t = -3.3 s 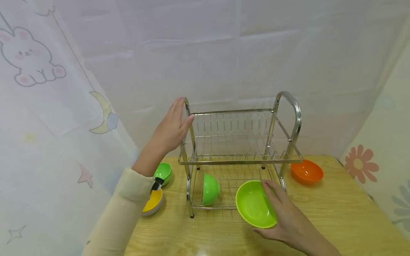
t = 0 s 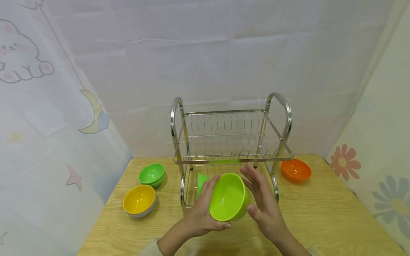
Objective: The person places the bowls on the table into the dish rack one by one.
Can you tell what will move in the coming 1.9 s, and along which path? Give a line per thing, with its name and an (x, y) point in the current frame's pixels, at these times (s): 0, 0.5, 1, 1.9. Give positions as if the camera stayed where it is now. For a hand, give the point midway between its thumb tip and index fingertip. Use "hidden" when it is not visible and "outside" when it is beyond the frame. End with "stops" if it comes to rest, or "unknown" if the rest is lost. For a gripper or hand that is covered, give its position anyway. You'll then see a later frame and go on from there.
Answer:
lime green plastic bowl: (229, 198) (236, 201) (241, 197) (245, 197)
left hand: (232, 198) (237, 201) (241, 198) (237, 203)
right hand: (252, 184) (242, 188) stops

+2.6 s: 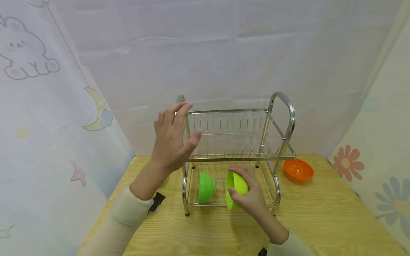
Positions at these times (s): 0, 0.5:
left hand: (200, 117) (202, 99)
right hand: (233, 182) (224, 181)

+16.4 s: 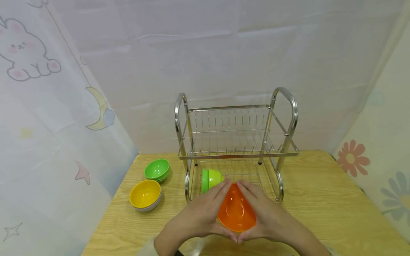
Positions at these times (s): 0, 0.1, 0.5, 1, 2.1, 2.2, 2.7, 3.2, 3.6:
orange plastic bowl: (237, 208) (237, 208) (237, 204) (243, 195) (253, 188) (254, 187) (246, 183) (238, 183) (232, 183)
left hand: (239, 211) (239, 211) (239, 208) (246, 197) (224, 179) (218, 173) (194, 118) (198, 99) (199, 92)
right hand: (241, 211) (241, 211) (242, 207) (251, 189) (253, 183) (252, 182) (244, 177) (234, 176) (229, 175)

